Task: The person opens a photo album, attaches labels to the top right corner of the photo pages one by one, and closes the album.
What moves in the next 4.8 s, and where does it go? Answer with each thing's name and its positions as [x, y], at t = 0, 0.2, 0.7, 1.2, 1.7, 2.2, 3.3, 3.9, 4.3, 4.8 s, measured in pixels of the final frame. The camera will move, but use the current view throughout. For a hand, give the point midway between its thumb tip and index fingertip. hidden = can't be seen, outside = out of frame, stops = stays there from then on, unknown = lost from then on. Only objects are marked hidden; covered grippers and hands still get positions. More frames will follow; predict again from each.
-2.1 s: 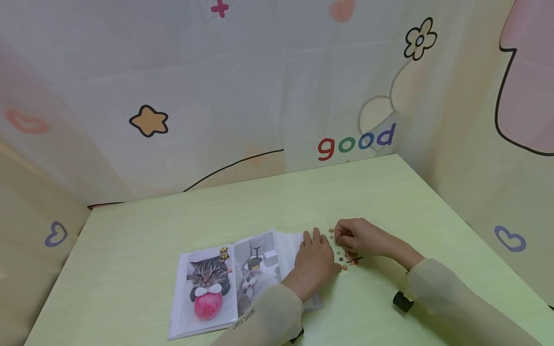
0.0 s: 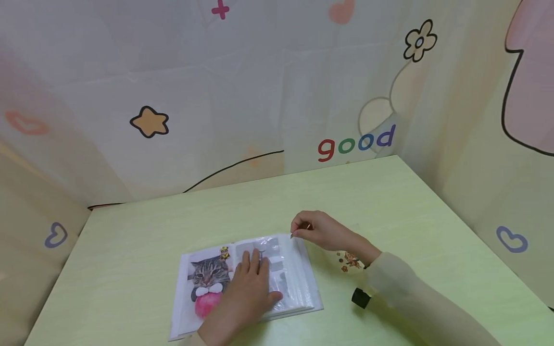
small dark cartoon sticker: [292, 235] [286, 237] [275, 239] stops
right hand: [295, 231] [290, 231] [278, 232] [276, 234] [275, 236] [274, 238] [278, 234] [277, 251] [277, 248] [275, 253]

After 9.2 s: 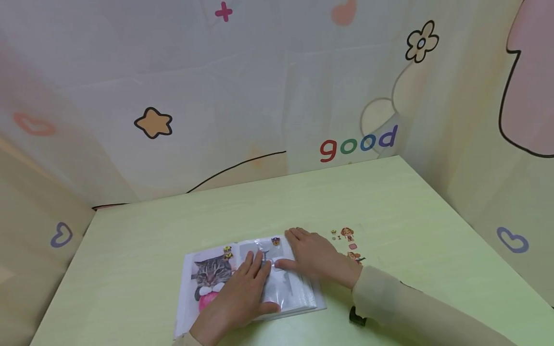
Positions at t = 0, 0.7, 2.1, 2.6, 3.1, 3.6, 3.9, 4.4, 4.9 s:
left hand: [279, 277] [278, 274] [207, 250] [206, 252] [207, 254] [206, 255] [206, 255] [205, 249] [200, 244]

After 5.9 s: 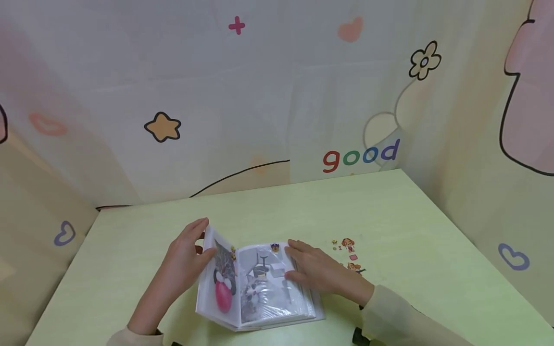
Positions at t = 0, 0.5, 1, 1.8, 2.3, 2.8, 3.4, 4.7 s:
white photo album: [249, 284] [267, 286] [272, 285] [276, 280] stops
left hand: [219, 230] [242, 228] [265, 231] [285, 275] [303, 301] unknown

